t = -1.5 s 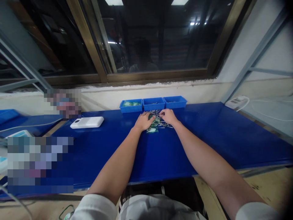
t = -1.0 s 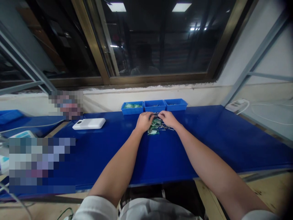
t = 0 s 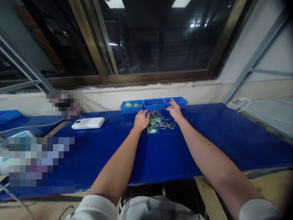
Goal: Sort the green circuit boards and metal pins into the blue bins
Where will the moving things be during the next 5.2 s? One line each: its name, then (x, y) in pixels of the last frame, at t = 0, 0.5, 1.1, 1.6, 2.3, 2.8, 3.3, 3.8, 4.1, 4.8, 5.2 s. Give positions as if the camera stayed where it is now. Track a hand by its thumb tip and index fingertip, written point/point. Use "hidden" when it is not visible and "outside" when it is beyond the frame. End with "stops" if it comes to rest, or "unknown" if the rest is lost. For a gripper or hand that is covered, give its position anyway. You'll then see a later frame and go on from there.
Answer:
left hand: (149, 113)/(149, 111) (155, 117)/(151, 113) (155, 117)/(151, 113) (154, 116)/(155, 114) (152, 115)/(154, 115) (146, 111)/(147, 109) (152, 115)/(150, 111) (153, 115)/(151, 113) (153, 115)/(152, 113) (152, 113)/(153, 114) (152, 114)/(153, 115)
right hand: (167, 108)/(169, 99) (160, 116)/(159, 115) (161, 118)/(160, 116) (159, 113)/(158, 113) (156, 114)/(156, 115) (159, 103)/(158, 100) (160, 116)/(159, 114) (160, 117)/(159, 116) (161, 116)/(160, 117) (157, 112)/(157, 112) (160, 111)/(158, 112)

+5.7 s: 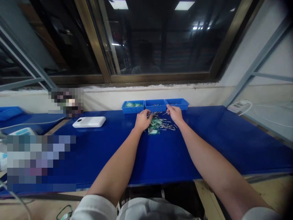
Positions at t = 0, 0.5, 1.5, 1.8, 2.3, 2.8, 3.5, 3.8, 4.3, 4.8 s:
thin metal pin: hidden hidden hidden hidden (157, 114) (161, 111) hidden hidden hidden hidden
left hand: (152, 115)/(151, 112) (153, 116)/(151, 113) (155, 118)/(154, 116) (155, 119)/(155, 117) (155, 117)/(156, 115) (152, 114)/(153, 112) (155, 118)/(153, 114) stops
right hand: (168, 105)/(167, 111) (166, 110)/(167, 107) (160, 118)/(160, 118) (161, 117)/(160, 119) (159, 114)/(157, 116) (161, 108)/(162, 114) (164, 116)/(162, 113) (165, 117)/(162, 116) (166, 118)/(163, 118) unknown

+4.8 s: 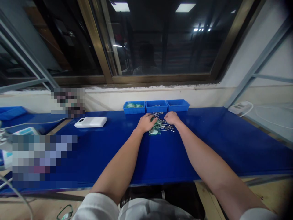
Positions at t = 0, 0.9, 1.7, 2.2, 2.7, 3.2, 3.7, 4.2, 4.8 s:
thin metal pin: hidden (157, 114) (158, 113) hidden hidden hidden hidden hidden (155, 103)
left hand: (157, 118)/(155, 117) (157, 117)/(159, 118) (154, 113)/(154, 112) (150, 113)/(150, 109) (150, 114)/(151, 111) (150, 116)/(151, 114) stops

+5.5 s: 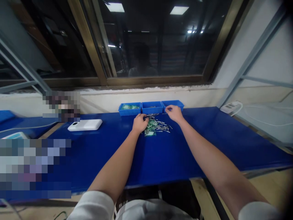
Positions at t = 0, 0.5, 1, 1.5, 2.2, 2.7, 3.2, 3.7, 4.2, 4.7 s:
thin metal pin: hidden hidden hidden hidden hidden hidden hidden (155, 116) (155, 116) (162, 112)
left hand: (147, 119)/(147, 117) (152, 120)/(151, 117) (153, 120)/(155, 119) (151, 118)/(152, 117) (146, 117)/(147, 115) (147, 118)/(147, 115) (155, 123)/(150, 117) (156, 121)/(154, 116) (152, 118)/(154, 118) (148, 116)/(148, 113)
right hand: (166, 110)/(165, 110) (155, 120)/(155, 122) (155, 118)/(154, 120) (157, 114)/(157, 117) (168, 111)/(169, 104) (165, 114)/(168, 104) (158, 120)/(158, 119) (156, 117)/(156, 117) (155, 116)/(157, 116) (162, 112)/(162, 112)

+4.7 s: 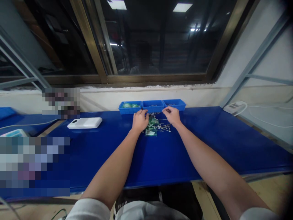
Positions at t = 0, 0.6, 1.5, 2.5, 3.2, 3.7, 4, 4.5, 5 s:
green circuit board in clear bag: (154, 122) (154, 122) (154, 122) (154, 122) (154, 122) (154, 122) (154, 122) (155, 116) (153, 117)
thin metal pin: hidden hidden (156, 116) (155, 115) (167, 106) hidden hidden hidden hidden
left hand: (148, 114)/(149, 111) (154, 121)/(149, 115) (155, 122)/(151, 116) (153, 117)/(153, 118) (151, 117)/(149, 111) (150, 117)/(148, 114) (151, 119)/(149, 117) (153, 119)/(151, 115) (151, 117)/(152, 115)
right hand: (163, 110)/(163, 111) (158, 118)/(158, 114) (157, 116)/(156, 118) (157, 116)/(157, 115) (167, 108)/(168, 103) (164, 113)/(165, 106) (156, 120)/(158, 116) stops

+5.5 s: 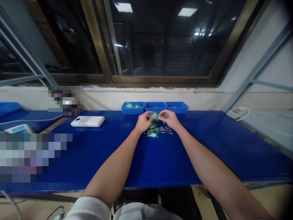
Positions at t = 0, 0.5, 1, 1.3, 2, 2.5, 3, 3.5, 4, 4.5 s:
green circuit board in clear bag: (155, 116) (163, 116) (151, 112) (136, 105) (135, 105) stops
green circuit board in clear bag: (153, 126) (153, 126) (153, 126) (153, 126) (153, 126) (153, 126) (152, 122) (153, 116) (154, 116) (144, 106)
left hand: (154, 118)/(153, 113) (148, 114)/(146, 110) (150, 113)/(146, 109) (137, 105)/(136, 105) (139, 107)/(138, 105) (151, 118)/(151, 117) (149, 118)/(152, 117) (153, 118)/(152, 114) (153, 117)/(153, 112) (141, 110)/(141, 106)
right hand: (159, 118)/(160, 115) (165, 111)/(166, 113) (161, 115)/(159, 112) (159, 121)/(158, 117) (151, 129)/(154, 126) (154, 123)/(156, 125) (152, 124)/(154, 126) (158, 116)/(159, 116) (156, 117)/(158, 115) (161, 117)/(160, 114)

